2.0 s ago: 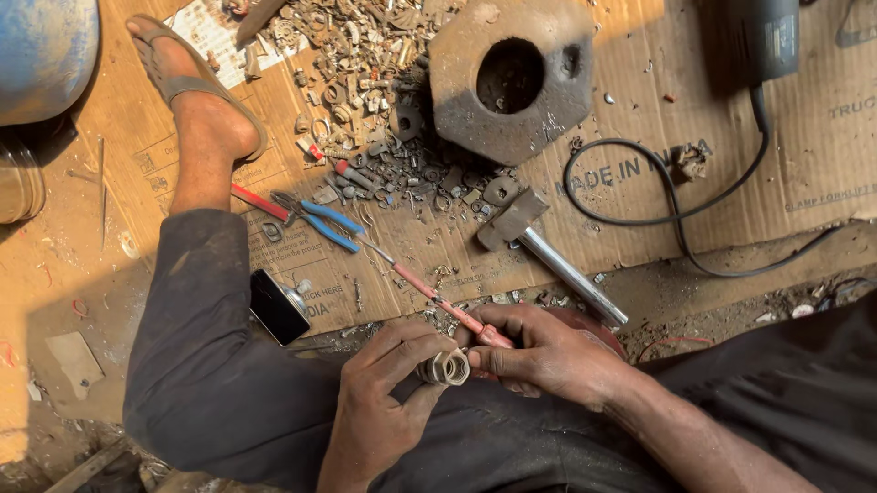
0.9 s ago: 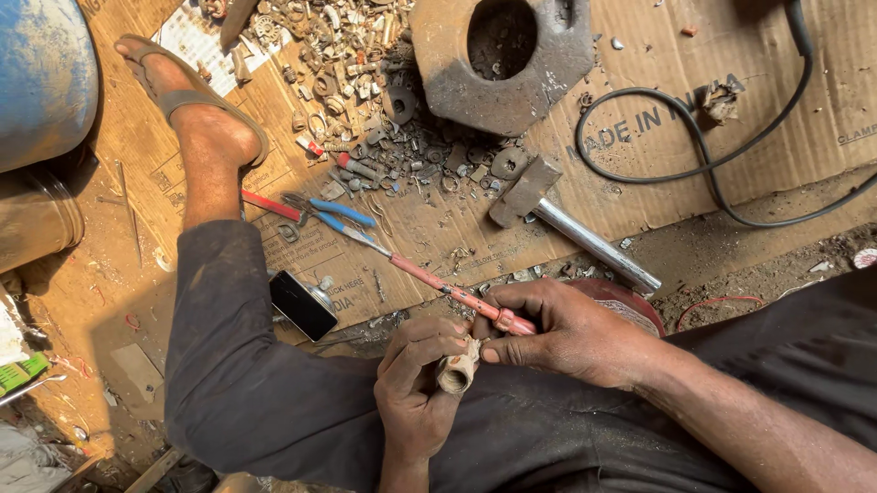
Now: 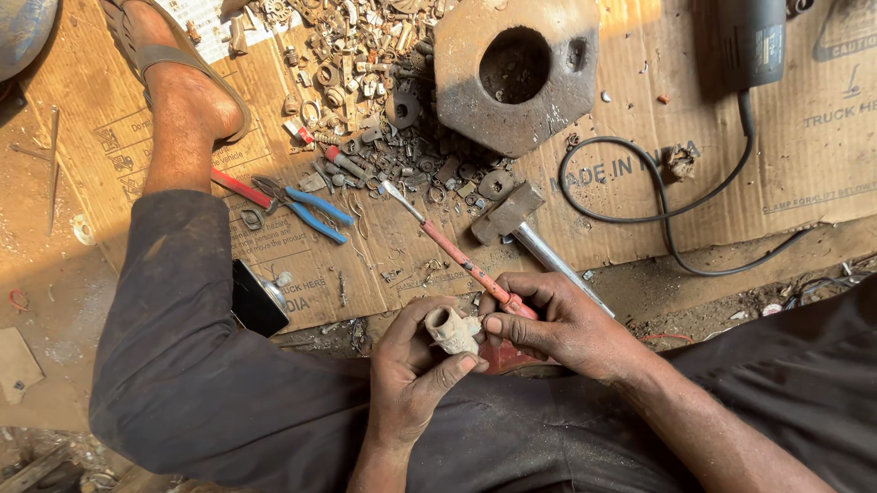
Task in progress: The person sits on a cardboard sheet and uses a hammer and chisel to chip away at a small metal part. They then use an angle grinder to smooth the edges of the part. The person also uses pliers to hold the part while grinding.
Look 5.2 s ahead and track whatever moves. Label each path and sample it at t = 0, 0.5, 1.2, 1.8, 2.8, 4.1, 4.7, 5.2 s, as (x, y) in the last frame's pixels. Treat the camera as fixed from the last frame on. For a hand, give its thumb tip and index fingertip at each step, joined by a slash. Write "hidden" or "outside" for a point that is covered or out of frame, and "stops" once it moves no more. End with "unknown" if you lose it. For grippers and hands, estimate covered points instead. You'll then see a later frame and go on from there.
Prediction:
pale metal pipe fitting: (454, 330) (419, 327) hidden hidden hidden hidden hidden hidden
long red-handled screwdriver: (459, 256) (413, 259) (464, 196) (411, 198) hidden hidden hidden (771, 179)
left hand: (477, 346)/(459, 295) (427, 353)/(421, 290) (266, 255)/(303, 232) (311, 228)/(337, 191) outside unknown
right hand: (483, 317)/(482, 322) (455, 332)/(453, 324) (476, 213)/(481, 217) (456, 19)/(475, 17) (57, 216)/(63, 196) unknown

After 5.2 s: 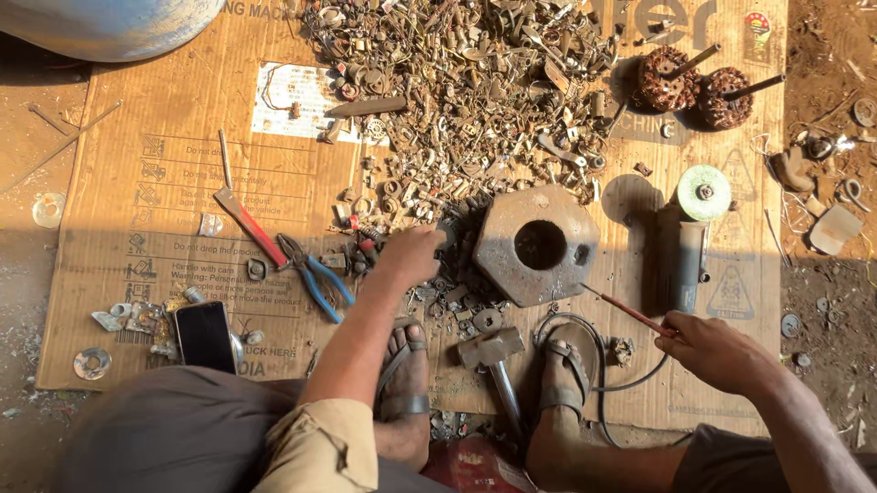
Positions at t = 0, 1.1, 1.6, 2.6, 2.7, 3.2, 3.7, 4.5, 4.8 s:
long red-handled screwdriver: (634, 315) (585, 263) stops
threaded brass fitting with hex nut: hidden (560, 320) (581, 386) (584, 387) (585, 389) (589, 424) (598, 428) (579, 427) (585, 411)
left hand: (429, 263)/(443, 244) (540, 323)/(548, 300) (568, 399)/(572, 378) (566, 401)/(561, 369) (566, 405)/(563, 372) (613, 455)/(619, 411) (616, 454)/(618, 406) (611, 451)/(565, 424) (611, 436)/(564, 413)
right hand: (663, 339)/(678, 344) (571, 356)/(557, 309) (598, 401)/(566, 372) (587, 422)/(575, 370) (587, 422)/(573, 369) (576, 466)/(554, 410) (560, 467)/(569, 453) (561, 439)/(557, 419) (564, 416)/(587, 403)

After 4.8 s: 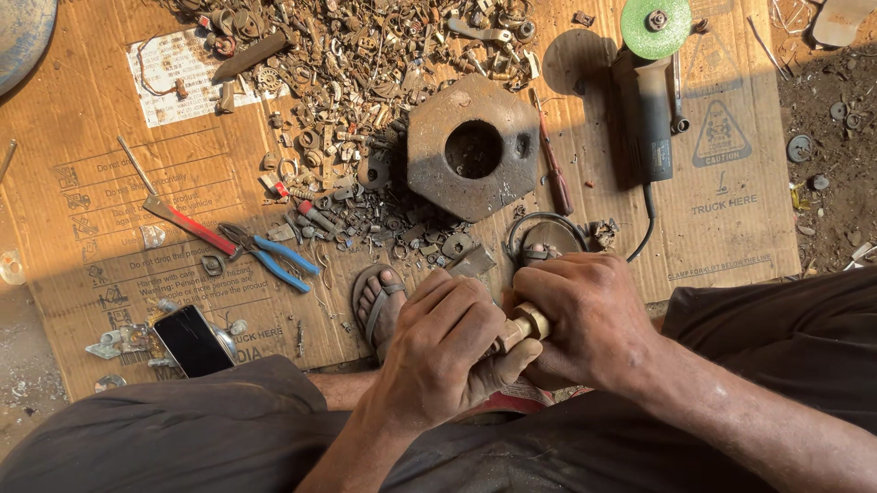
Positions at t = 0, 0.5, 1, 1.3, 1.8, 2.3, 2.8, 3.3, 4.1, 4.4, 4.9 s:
threaded brass fitting with hex nut: (523, 326) (510, 316) (506, 314) (504, 315) (506, 334) (482, 322) (450, 275) (467, 294) (489, 384) (495, 383) (475, 402)
left hand: (540, 348)/(495, 336) (483, 334)/(487, 292) (484, 332)/(489, 290) (480, 330)/(489, 290) (498, 362)/(509, 319) (481, 344)/(481, 297) (406, 252)/(435, 242) (466, 313)/(457, 268) (482, 412)/(474, 334) (514, 389)/(495, 356) (498, 415)/(474, 380)
right hand: (513, 333)/(533, 314) (507, 357)/(506, 299) (501, 359)/(500, 315) (500, 359)/(491, 319) (489, 357)/(491, 330) (474, 365)/(468, 330) (479, 338)/(471, 302) (507, 321)/(501, 291) (512, 414)/(502, 359) (504, 346)/(481, 299) (477, 350)/(453, 311)

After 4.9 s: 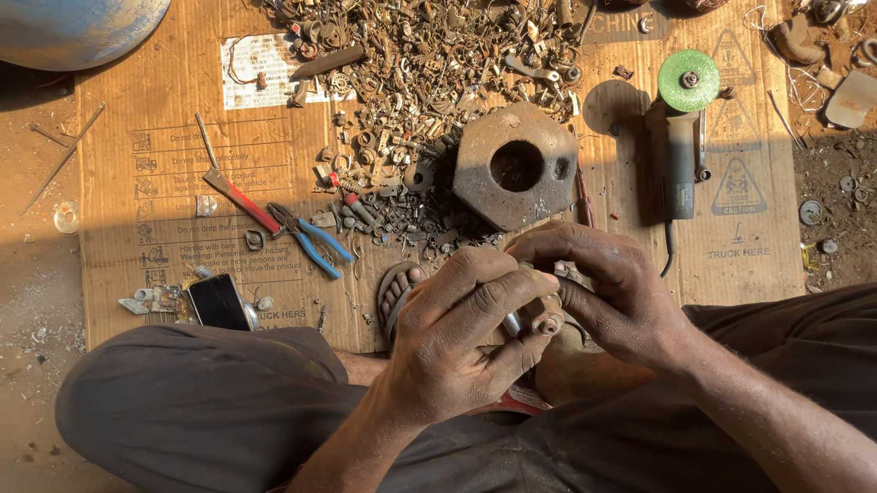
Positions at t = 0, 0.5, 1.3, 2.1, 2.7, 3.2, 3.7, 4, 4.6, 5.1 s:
threaded brass fitting with hex nut: (543, 314) (517, 287) (527, 301) (532, 252) (501, 218) (526, 210) (514, 209) stops
angle grinder with green disc: (681, 138) (681, 138) (681, 138) (681, 138) (681, 138) (681, 138) (682, 133) (676, 129) (694, 123) (800, 196)
left hand: (559, 333)/(550, 284) (549, 308)/(527, 261) (551, 321)/(535, 280) (536, 266)/(538, 228) (501, 248)/(497, 206) (506, 212)/(526, 189) (494, 183)/(503, 155) (486, 150)/(491, 138) (602, 257)/(581, 196) (617, 288)/(629, 265)
right hand: (535, 291)/(517, 254) (546, 297)/(530, 257) (557, 328)/(562, 287) (551, 297)/(553, 263) (552, 312)/(540, 267) (586, 292)/(579, 261) (659, 151)/(693, 152) (643, 133)/(659, 132) (661, 155)/(672, 110) (743, 248)/(799, 185)

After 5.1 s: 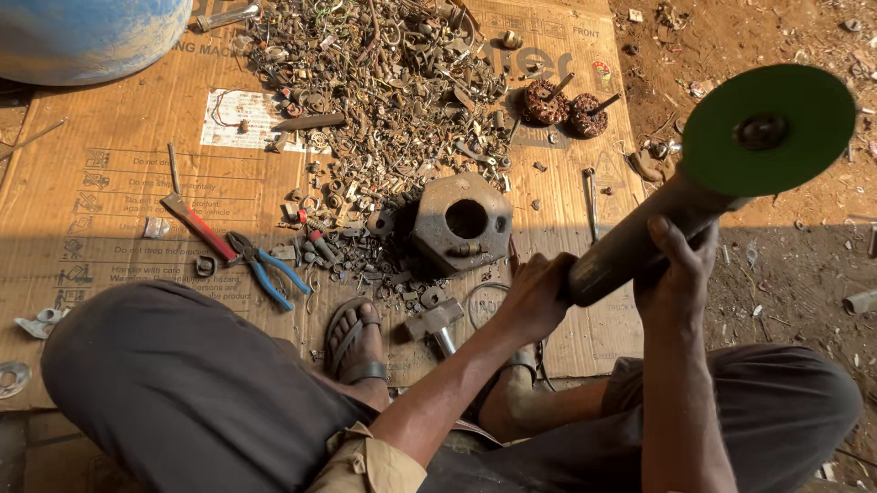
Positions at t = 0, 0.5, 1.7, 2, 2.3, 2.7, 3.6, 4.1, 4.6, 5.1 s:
angle grinder with green disc: (678, 205) (612, 233) (519, 269) (514, 268) (512, 268) (509, 269) (509, 273) (504, 269) stops
left hand: (562, 293)/(569, 275) (541, 340)/(563, 294) (453, 236)/(467, 235) (454, 242)/(466, 239) (458, 238)/(463, 242) (456, 245)/(462, 248) (456, 250)/(460, 251) (455, 247)/(454, 257) (458, 248)/(457, 257) (455, 244)/(458, 232)
right hand: (653, 229)/(677, 197) (599, 256)/(582, 252) (514, 302)/(531, 289) (512, 301)/(528, 291) (510, 303)/(525, 291) (506, 304)/(522, 291) (506, 307)/(523, 292) (501, 302)/(518, 287) stops

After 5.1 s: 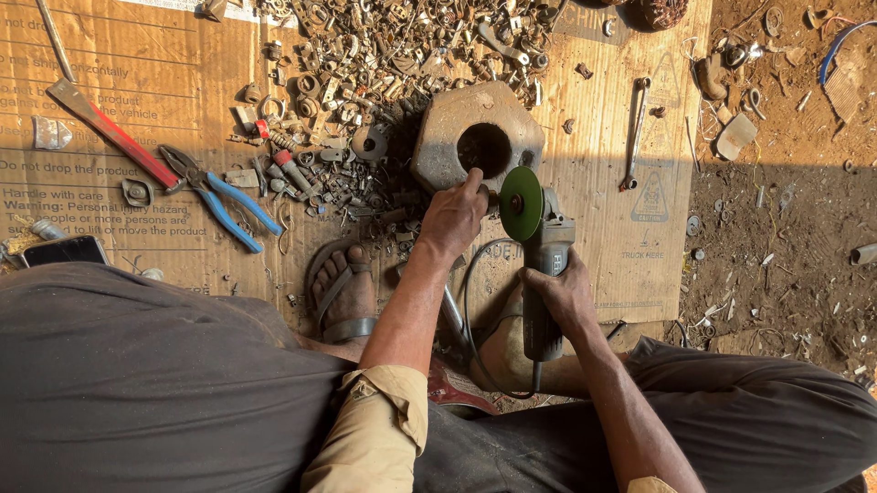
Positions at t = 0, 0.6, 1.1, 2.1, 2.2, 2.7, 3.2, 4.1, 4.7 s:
threaded brass fitting with hex nut: (491, 200) (488, 197) (490, 198) (490, 204) (482, 201) (468, 194) stops
angle grinder with green disc: (544, 259) (543, 252) (542, 265) (542, 243) (545, 252) (566, 249) (540, 260) (535, 259) (533, 255)
left hand: (477, 193)/(482, 177) (478, 192)/(480, 182) (480, 193)/(474, 203) (477, 193)/(475, 198) (467, 187)/(467, 190) (444, 185)/(461, 177) (452, 192)/(464, 184) (461, 192)/(456, 201) (465, 188)/(462, 170)
right hand: (524, 274)/(545, 254) (523, 269)/(544, 247) (521, 278)/(543, 256) (520, 262)/(548, 234) (525, 264)/(543, 242) (546, 262)/(560, 244) (519, 278)/(539, 252) (513, 276)/(534, 253) (513, 272)/(533, 248)

